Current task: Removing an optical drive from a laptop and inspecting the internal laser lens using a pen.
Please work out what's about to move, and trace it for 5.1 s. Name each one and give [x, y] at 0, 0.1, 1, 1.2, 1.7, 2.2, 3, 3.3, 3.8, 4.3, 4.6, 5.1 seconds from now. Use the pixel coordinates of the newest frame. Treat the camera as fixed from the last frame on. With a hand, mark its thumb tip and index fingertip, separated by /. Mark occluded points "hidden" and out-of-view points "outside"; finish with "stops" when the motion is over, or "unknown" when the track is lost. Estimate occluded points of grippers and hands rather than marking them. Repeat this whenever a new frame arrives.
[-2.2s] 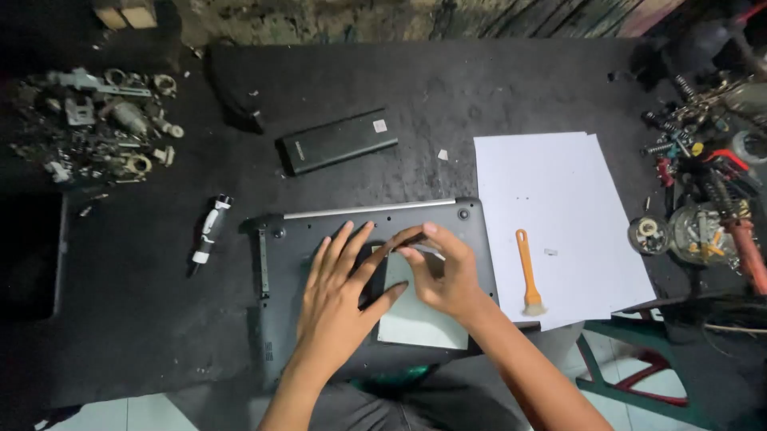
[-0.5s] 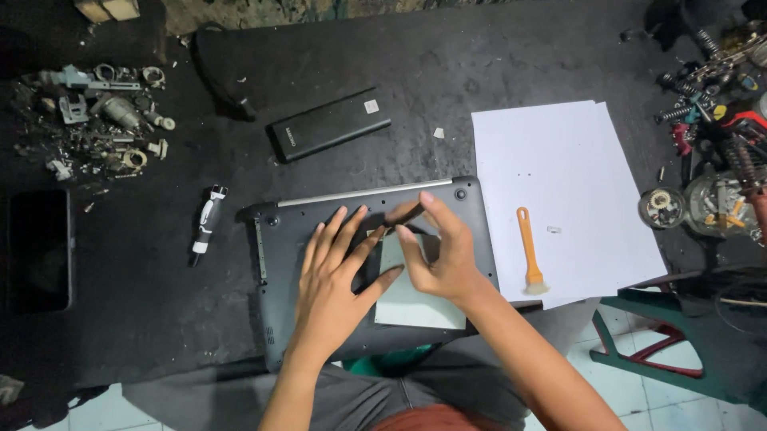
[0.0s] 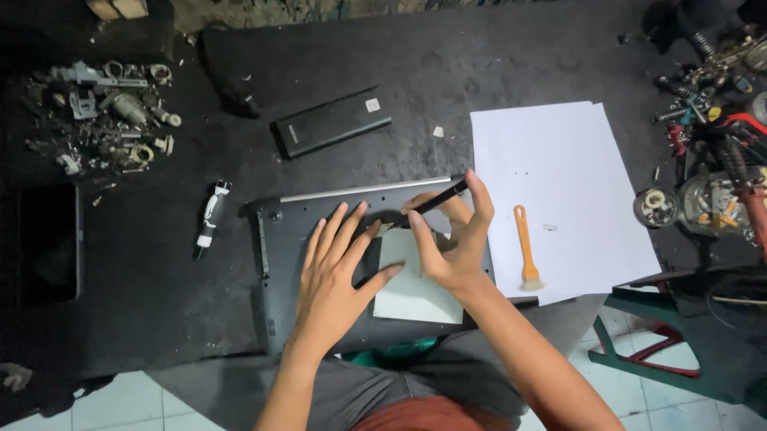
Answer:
slim optical drive: [416, 278] [416, 278] [416, 278] [416, 278] [416, 278] [427, 277] [433, 312] [408, 323] [409, 343] [418, 335] [397, 324] [414, 304]
grey metal drive cover plate: [416, 284] [416, 284] [416, 284] [416, 284] [416, 284] [427, 277] [434, 312] [408, 324] [418, 346] [439, 365] [509, 414] [612, 279]
black pen-style screwdriver: [429, 204] [435, 200] [702, 242] [681, 277] [591, 281] [514, 271] [498, 284] [503, 275] [467, 287] [518, 305] [604, 341] [633, 294]
left hand: [402, 270]/[382, 224] [396, 268]/[382, 225] [540, 171]/[528, 175] [529, 162]/[513, 162] [450, 244]/[441, 206] [420, 294]/[394, 228] [383, 335]/[402, 297] [361, 309]/[412, 272] [390, 326]/[432, 301] [383, 327]/[427, 283] [337, 306]/[396, 267] [416, 337]/[392, 287]
right hand: [415, 211]/[474, 167] [422, 210]/[483, 162] [681, 239]/outside [664, 279]/[742, 270] [580, 294]/[555, 272] [454, 306]/[478, 261] [480, 302]/[499, 331] [442, 311]/[461, 275] [415, 336]/[424, 288] [471, 353]/[473, 339] [561, 379]/[560, 380] [642, 269]/[625, 248]

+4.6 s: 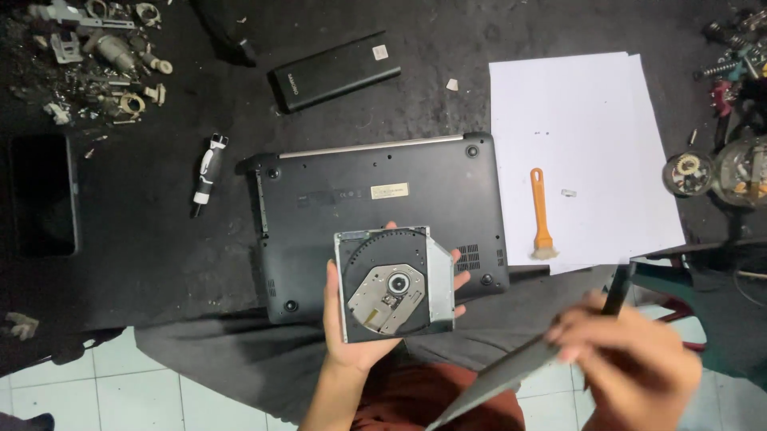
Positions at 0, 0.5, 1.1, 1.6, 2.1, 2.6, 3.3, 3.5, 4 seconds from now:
slim optical drive: [393, 284] [413, 265] [413, 272] [405, 268] [402, 268] [410, 253] [406, 216] stops
grey metal drive cover plate: [503, 376] [626, 244] [632, 200] [619, 198] [599, 187] stops
black pen-style screwdriver: [612, 305] [647, 260] hidden hidden [662, 251] [651, 269] [488, 251] [485, 254] [478, 254]
left hand: [329, 262]/[393, 224] [411, 297]/[389, 246] [421, 292]/[393, 253] [414, 287]/[385, 244] [406, 281]/[381, 245] [417, 268]/[393, 229] [417, 229]/[390, 202] stops
right hand: [561, 343]/[560, 344] [661, 234]/[644, 212] [666, 227]/[659, 210] [663, 224]/[653, 240] [655, 222]/[659, 208] [623, 272]/[696, 240] [435, 232]/[448, 228] [430, 227]/[441, 219] [431, 230]/[439, 222]

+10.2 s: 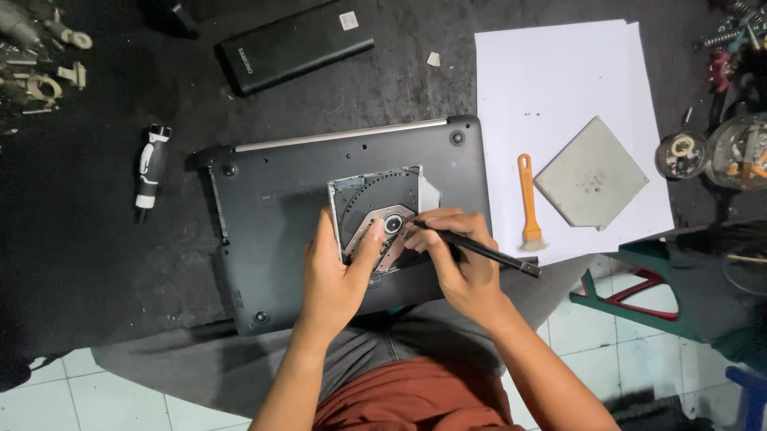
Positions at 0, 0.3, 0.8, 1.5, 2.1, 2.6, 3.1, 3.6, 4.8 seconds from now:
left hand: [382, 226]/[367, 205] [394, 235]/[366, 204] [396, 234]/[365, 207] [391, 235]/[364, 208] [391, 235]/[363, 207] [398, 239]/[364, 203] [393, 234]/[363, 204] stops

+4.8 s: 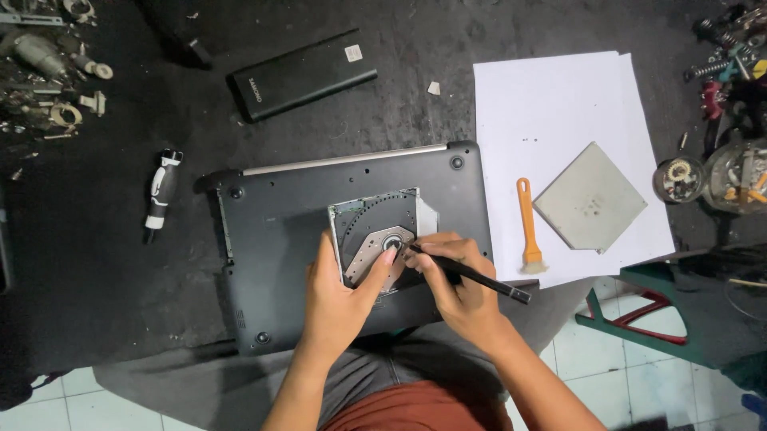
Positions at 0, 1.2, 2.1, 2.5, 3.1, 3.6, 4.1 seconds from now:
left hand: [393, 255]/[367, 227] [392, 257]/[368, 237] [391, 255]/[370, 235] [390, 255]/[368, 236] [379, 247]/[365, 228] [396, 258]/[363, 226] [379, 246]/[366, 233]

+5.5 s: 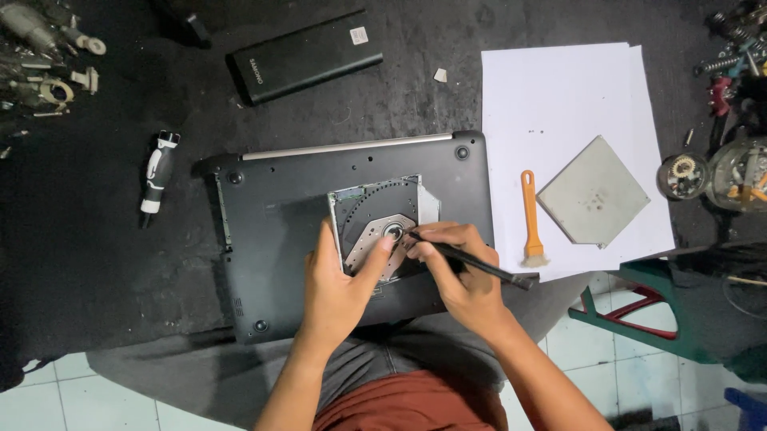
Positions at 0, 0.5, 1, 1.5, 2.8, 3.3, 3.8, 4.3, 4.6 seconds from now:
black pen-style screwdriver: [467, 259] [472, 256] [464, 256] [533, 251] [464, 262] [452, 255] [453, 247] [448, 257] [430, 299]
left hand: [389, 241]/[368, 218] [395, 241]/[368, 211] [395, 243]/[364, 214] [386, 252]/[358, 198] [346, 233]/[355, 208] [342, 231]/[358, 218] [342, 230]/[358, 217] [345, 230]/[358, 211] [346, 235]/[345, 210]
right hand: [422, 242]/[424, 235] [425, 241]/[426, 234] [418, 241]/[420, 232] [501, 224]/[500, 222] [409, 244]/[418, 237] [401, 244]/[417, 237] [397, 233]/[411, 248] [396, 243]/[405, 242] [384, 289]/[393, 283]

